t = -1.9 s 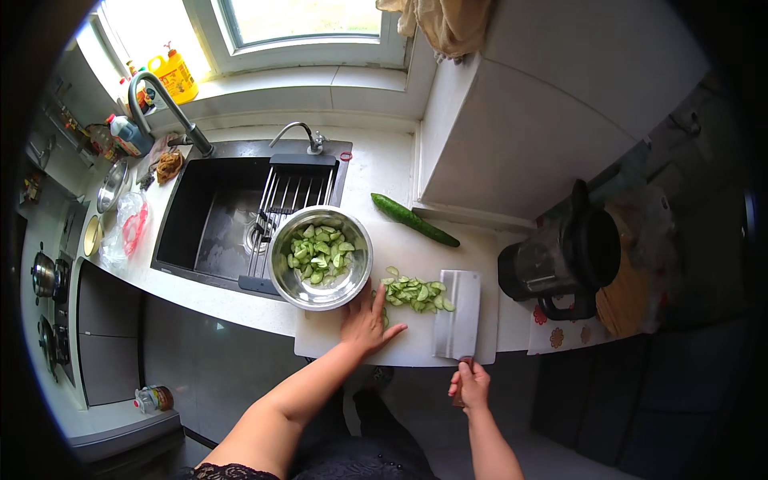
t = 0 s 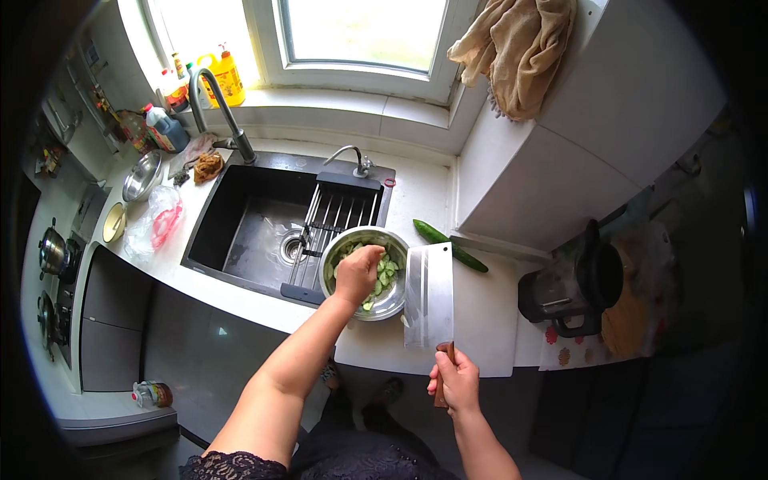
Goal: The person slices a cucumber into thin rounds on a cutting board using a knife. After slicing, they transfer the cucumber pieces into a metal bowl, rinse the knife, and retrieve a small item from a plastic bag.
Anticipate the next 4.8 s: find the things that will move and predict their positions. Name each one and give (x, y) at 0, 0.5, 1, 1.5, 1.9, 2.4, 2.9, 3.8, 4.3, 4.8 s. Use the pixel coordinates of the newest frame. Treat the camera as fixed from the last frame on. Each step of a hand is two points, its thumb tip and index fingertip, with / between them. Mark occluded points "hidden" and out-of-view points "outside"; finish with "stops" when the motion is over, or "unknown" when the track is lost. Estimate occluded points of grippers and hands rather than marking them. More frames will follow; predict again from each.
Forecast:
cleaver with wooden handle: (431, 300) (429, 274) (438, 274) (468, 321) (447, 349) (443, 329) (470, 307) (460, 298) (460, 298) (470, 315)
metal bowl of sliced cucumber: (366, 274) (366, 274) (366, 274) (366, 274) (366, 274) (366, 274) (369, 273) (338, 291) (376, 289) (384, 280)
pile of cucumber slices: (377, 272) (377, 272) (377, 272) (377, 272) (377, 272) (377, 272) (367, 273) (337, 285) (374, 285) (380, 277)
whole cucumber: (456, 250) (456, 250) (456, 250) (456, 250) (456, 250) (456, 250) (456, 250) (450, 244) (483, 281) (484, 284)
left hand: (377, 254)/(380, 250) (382, 282)/(367, 276) (373, 278)/(370, 269) (411, 341)/(417, 331) (414, 333)/(416, 314) (419, 309)/(408, 283) (332, 293)/(318, 287) (317, 324)/(322, 320) (347, 315)/(353, 310) (360, 303)/(362, 301)
right hand: (439, 352)/(435, 350) (433, 328)/(428, 328) (436, 330)/(434, 326) (461, 368)/(457, 367) (445, 392)/(442, 393) (444, 383)/(443, 374) (490, 356)/(491, 338) (460, 266)/(464, 250) (496, 305)/(501, 291) (484, 359)/(490, 345)

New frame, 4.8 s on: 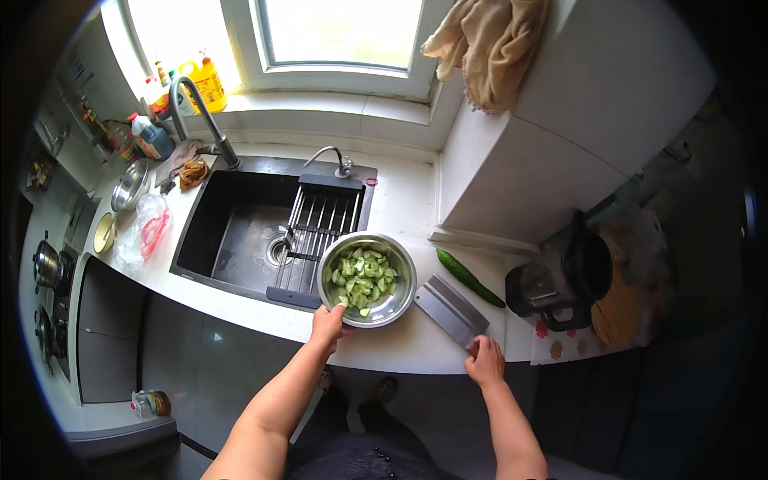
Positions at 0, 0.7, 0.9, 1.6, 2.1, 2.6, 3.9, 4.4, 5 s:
cleaver with wooden handle: (452, 312) (211, 201) (204, 196) (192, 197) (210, 197) (222, 193) (217, 204) (215, 211) (223, 243)
left hand: (344, 303)/(346, 302) (237, 241)/(236, 231) (213, 197)/(213, 181) (237, 222)/(253, 212) (222, 197)/(219, 186) (249, 223)/(262, 212) (244, 239)/(251, 226) (237, 234)/(244, 224) (234, 255)/(231, 260)
right hand: (473, 355)/(478, 340) (286, 279)/(282, 268) (256, 252)/(252, 244) (240, 238)/(237, 230) (247, 250)/(253, 246) (249, 224)/(239, 229) (227, 249)/(230, 248) (220, 258)/(233, 248) (222, 280)/(229, 265)

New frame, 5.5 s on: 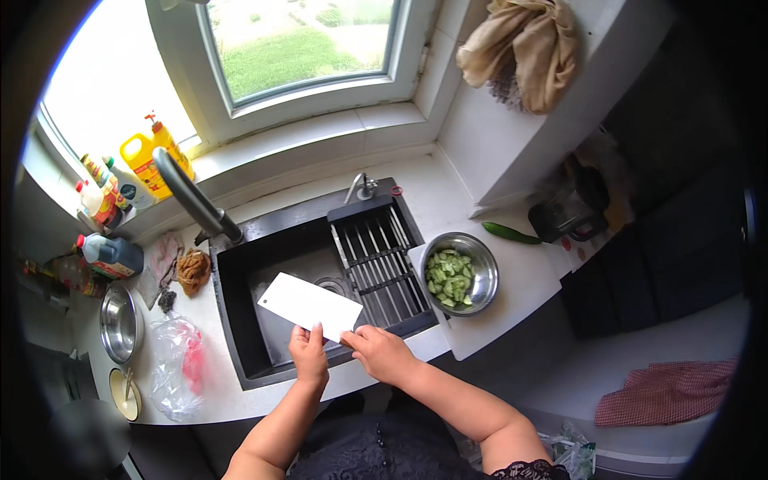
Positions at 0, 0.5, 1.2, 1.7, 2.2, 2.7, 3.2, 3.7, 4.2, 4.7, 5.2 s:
cleaver with wooden handle: (312, 307) (521, 264) (499, 266) stops
left hand: (317, 319)/(319, 316) (401, 306)/(398, 298) (412, 306)/(399, 297) (307, 321)/(280, 310) (341, 314)/(347, 306) (326, 305)/(318, 306) (495, 448)/(501, 441) (456, 444)/(460, 444) (467, 442)/(475, 437) (475, 429)/(480, 433) (469, 430)/(485, 432)
right hand: (356, 353)/(345, 334) (524, 315)/(531, 298) (510, 305)/(511, 296) (356, 344)/(342, 315) (357, 315)/(361, 311) (368, 353)/(371, 321) (494, 450)/(506, 440) (448, 446)/(451, 449) (464, 445)/(473, 441) (464, 449)/(471, 451) (465, 445)/(467, 448)

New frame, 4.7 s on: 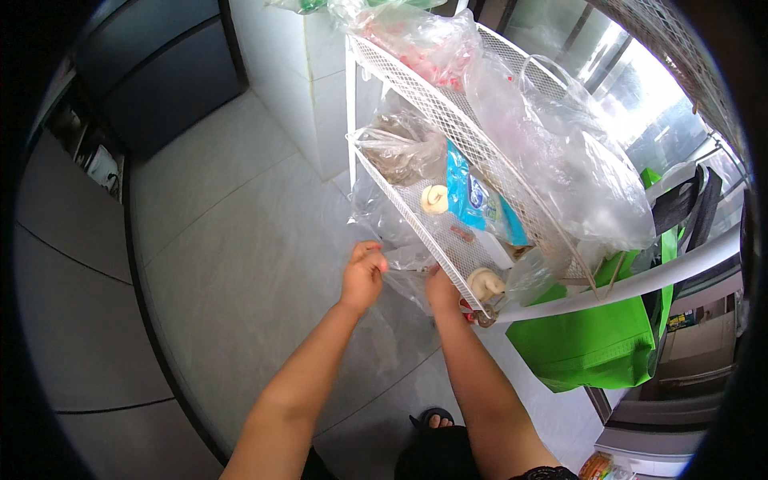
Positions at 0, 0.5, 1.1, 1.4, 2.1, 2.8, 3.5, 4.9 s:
small garlic piece: hidden hidden (411, 284) (404, 353) hidden hidden hidden hidden
left hand: (373, 266)/(382, 254) (380, 282)/(378, 239) (374, 283)/(382, 259) (397, 350)/(401, 322) unknown
right hand: (434, 268)/(440, 251) (425, 267)/(433, 259) (411, 287)/(412, 285) (411, 352)/(413, 341) unknown

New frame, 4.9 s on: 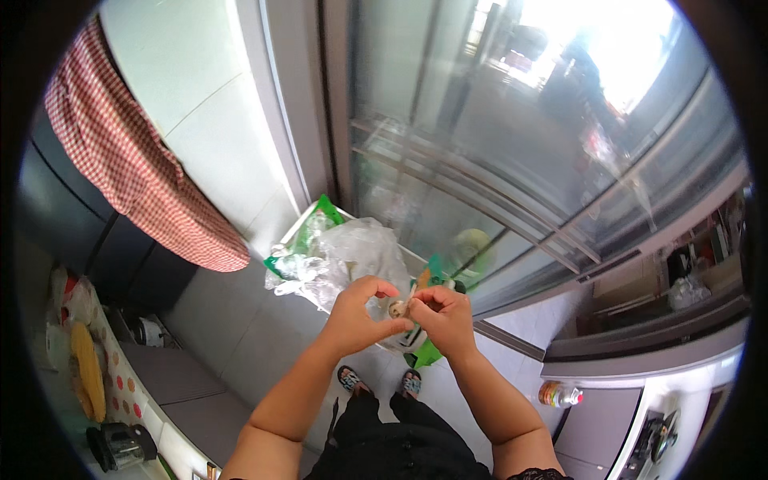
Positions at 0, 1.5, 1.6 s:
small garlic piece: (398, 308) (611, 274) (609, 269)
left hand: (407, 322)/(391, 298) (611, 279)/(607, 269) (610, 275)/(605, 266)
right hand: (413, 302)/(412, 302) (620, 268)/(617, 271) (618, 264)/(616, 267)

